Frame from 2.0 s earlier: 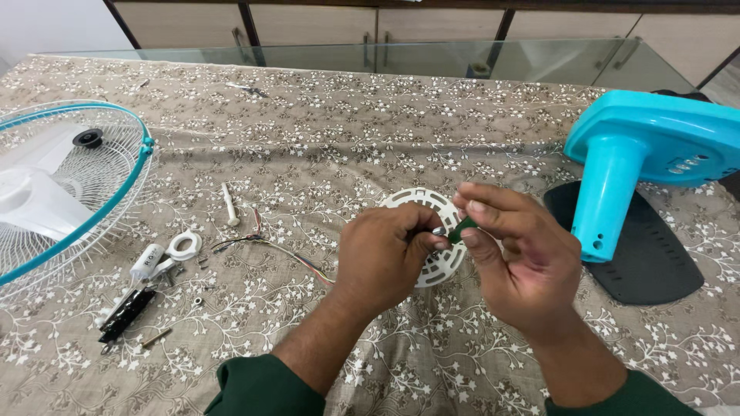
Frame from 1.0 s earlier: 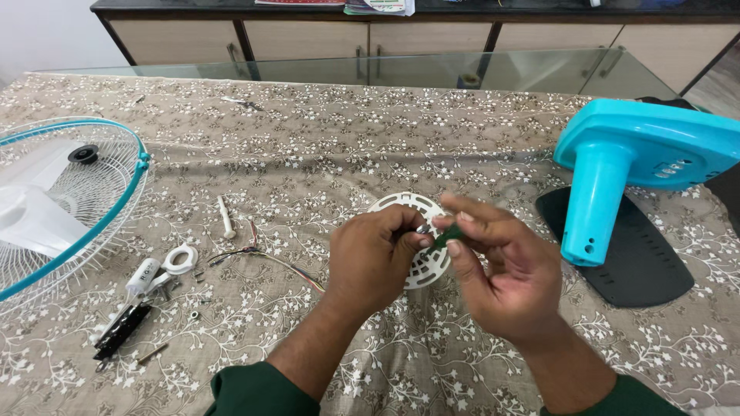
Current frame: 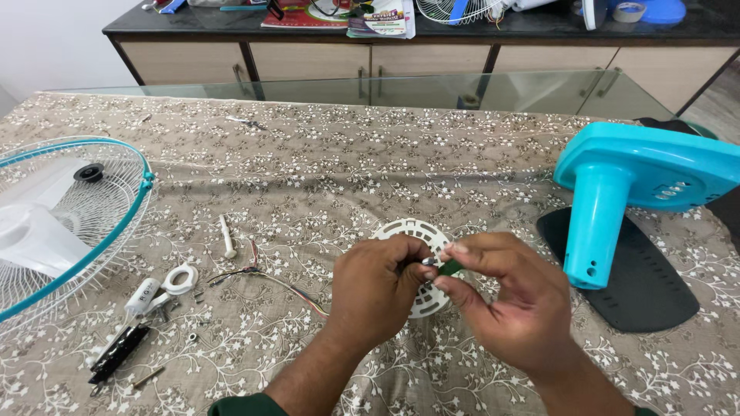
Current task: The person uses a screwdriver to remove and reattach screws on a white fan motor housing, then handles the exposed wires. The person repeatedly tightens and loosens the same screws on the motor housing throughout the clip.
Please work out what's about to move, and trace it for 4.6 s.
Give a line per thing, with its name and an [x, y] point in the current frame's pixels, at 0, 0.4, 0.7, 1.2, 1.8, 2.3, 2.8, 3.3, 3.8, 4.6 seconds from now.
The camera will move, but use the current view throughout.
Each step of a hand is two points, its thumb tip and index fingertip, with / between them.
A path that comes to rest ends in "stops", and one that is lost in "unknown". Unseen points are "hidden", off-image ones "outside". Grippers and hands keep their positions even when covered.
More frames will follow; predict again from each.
white fan motor housing: [412, 265] [415, 265] [414, 265] [415, 263] [411, 263] [408, 262] [408, 263] [413, 264] [427, 273] [437, 289]
green screwdriver: [449, 267] [455, 263] [457, 267] [468, 262] [451, 263] [448, 259] [453, 262] [497, 270] [495, 308] [475, 361]
left hand: [435, 262]/[425, 261] [435, 263]/[425, 260] [431, 262]/[420, 258] [432, 261]/[420, 258] [432, 258]/[421, 257] [430, 260]/[418, 257] [426, 257]/[416, 258] [434, 263]/[418, 259] [455, 290]/[439, 276] [423, 265]/[394, 233]
right hand: [445, 285]/[457, 258] [448, 275]/[459, 244] [440, 275]/[460, 250] [461, 274]/[486, 233] [449, 279]/[461, 240] [444, 274]/[463, 239] [440, 271]/[471, 242] [483, 277]/[539, 249] [494, 304]/[494, 274] [475, 318]/[441, 340]

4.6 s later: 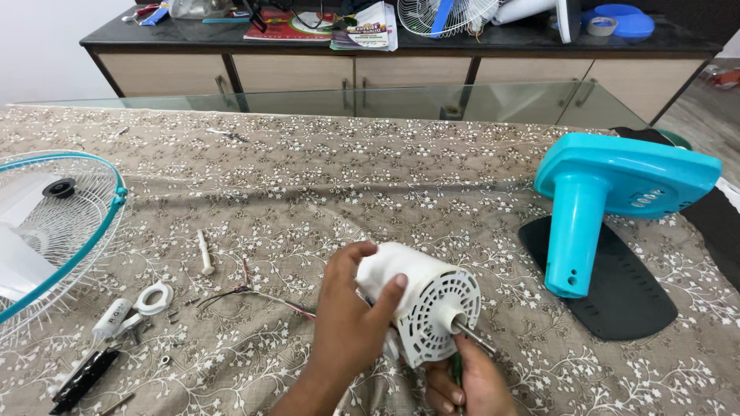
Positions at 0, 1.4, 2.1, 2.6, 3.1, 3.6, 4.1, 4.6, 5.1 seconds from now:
white fan motor housing: [416, 298] [341, 271] [367, 257] [363, 252] [364, 252] [355, 255] [349, 251] [343, 251] [332, 246]
green screwdriver: [457, 370] [400, 294] [418, 293] [415, 297] [418, 293] [416, 300] [410, 307] [410, 318] [394, 319]
left hand: [400, 275]/[371, 243] [289, 274]/[334, 272] [326, 270]/[314, 244] [356, 293]/[316, 240] [410, 311]/[347, 247] [388, 291]/[340, 240] [396, 308]/[335, 234] [361, 276]/[320, 229] [350, 259]/[308, 223]
right hand: [456, 326]/[423, 349] [382, 284]/[379, 276] [409, 281]/[405, 267] [405, 285]/[403, 268] [406, 284]/[403, 271] [404, 295]/[403, 276] [390, 312]/[392, 280] [406, 292]/[390, 296] [409, 322]/[403, 316]

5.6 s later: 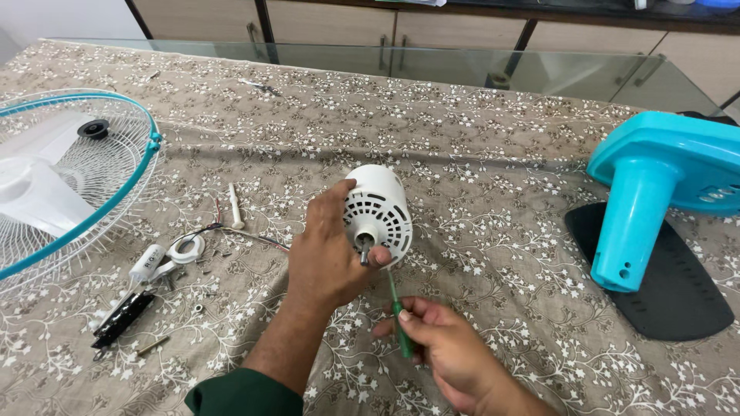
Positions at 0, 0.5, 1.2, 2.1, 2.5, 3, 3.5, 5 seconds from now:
white fan motor housing: [375, 215] [377, 220] [389, 228] stops
green screwdriver: [399, 314] [385, 315] [410, 333] [428, 336] [429, 331] [435, 331] stops
left hand: [394, 251]/[352, 192] [397, 260]/[360, 211] [431, 293]/[380, 213] [449, 304]/[391, 218] [440, 298]/[395, 227] [433, 278]/[390, 217] [431, 290]/[392, 223] [445, 290]/[391, 221]
right hand: [401, 311]/[383, 307] [389, 308]/[378, 307] [419, 313]/[403, 309] [423, 318]/[421, 308] [434, 317]/[422, 314] [437, 308]/[423, 313] [439, 304]/[440, 320] [436, 307]/[425, 305]

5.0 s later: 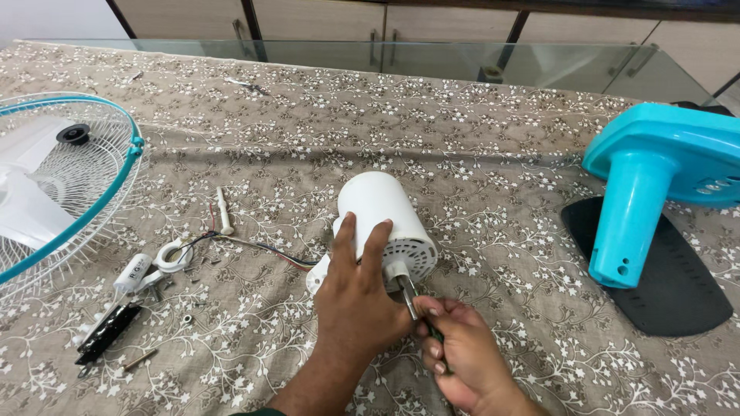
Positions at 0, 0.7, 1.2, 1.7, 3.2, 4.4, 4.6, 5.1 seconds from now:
white fan motor housing: [384, 230] [395, 240] [379, 240] [379, 240] [379, 240] [386, 237] [390, 236] [399, 241]
green screwdriver: [432, 332] [478, 351] [367, 363] [291, 372] [68, 320] [76, 330] stops
bundle of coloured motor wires: [246, 243] [246, 243] [246, 243] [246, 243] [246, 243] [280, 239] [275, 274] [344, 343]
left hand: [440, 295]/[383, 225] [417, 322]/[404, 248] [352, 372]/[344, 357] [270, 383]/[268, 369] [85, 358]/[61, 348] [272, 242]/[271, 232] [258, 284]/[262, 283] [325, 369]/[330, 360]
right hand: [432, 310]/[421, 309] [479, 323]/[470, 332] [387, 369]/[376, 370] [294, 379]/[295, 351] [333, 369]/[337, 351] [417, 336]/[425, 317] [428, 328]/[427, 324] [486, 281]/[467, 291]

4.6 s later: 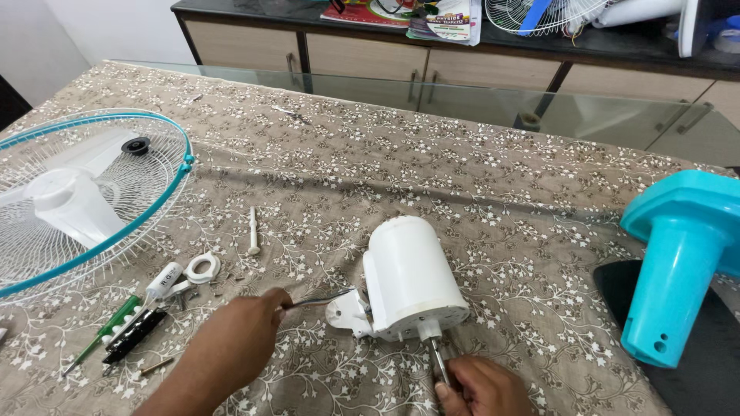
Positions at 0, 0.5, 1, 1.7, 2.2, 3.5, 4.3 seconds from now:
white fan motor housing: [413, 278] [421, 283] [426, 299] [426, 304] [425, 288] stops
bundle of coloured motor wires: [295, 304] [355, 385] [362, 396] [373, 414] [384, 402] stops
left hand: [278, 313]/[282, 312] [333, 412]/[339, 401] unknown
right hand: [444, 381]/[443, 375] [510, 338]/[489, 345] [512, 331]/[505, 330] [426, 398]/[492, 305] [441, 402]/[492, 278] [428, 362]/[427, 363] [429, 376]/[428, 367]

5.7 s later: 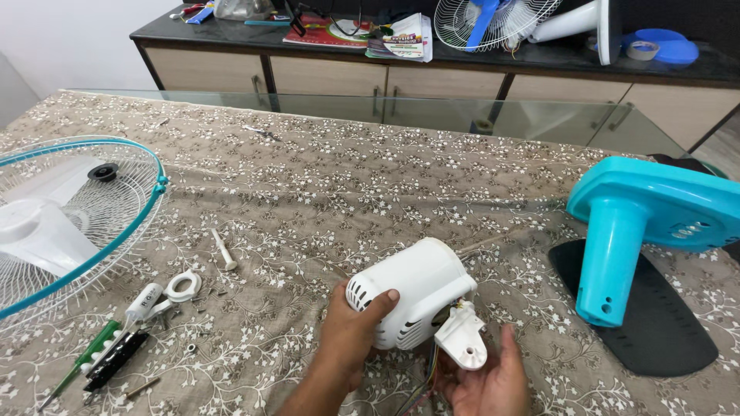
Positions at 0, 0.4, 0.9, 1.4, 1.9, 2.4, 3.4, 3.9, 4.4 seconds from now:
white fan motor housing: [410, 294] [389, 287] [300, 264] [286, 258] stops
bundle of coloured motor wires: [425, 381] [445, 367] [427, 312] [406, 317] [350, 357] [414, 266] [396, 283] [389, 284] [395, 281]
left hand: [393, 294]/[366, 285] [365, 288]/[342, 284] [282, 270]/[258, 275] [269, 265]/[251, 284] [252, 262]/[248, 281] [258, 263]/[253, 284] stops
right hand: [506, 327]/[459, 323] [478, 333]/[437, 327] [451, 332]/[450, 327] [428, 330]/[430, 324] [373, 379]/[372, 375] [435, 272]/[441, 268] [343, 302]/[337, 281] [334, 316]/[327, 276] [338, 313]/[346, 277]

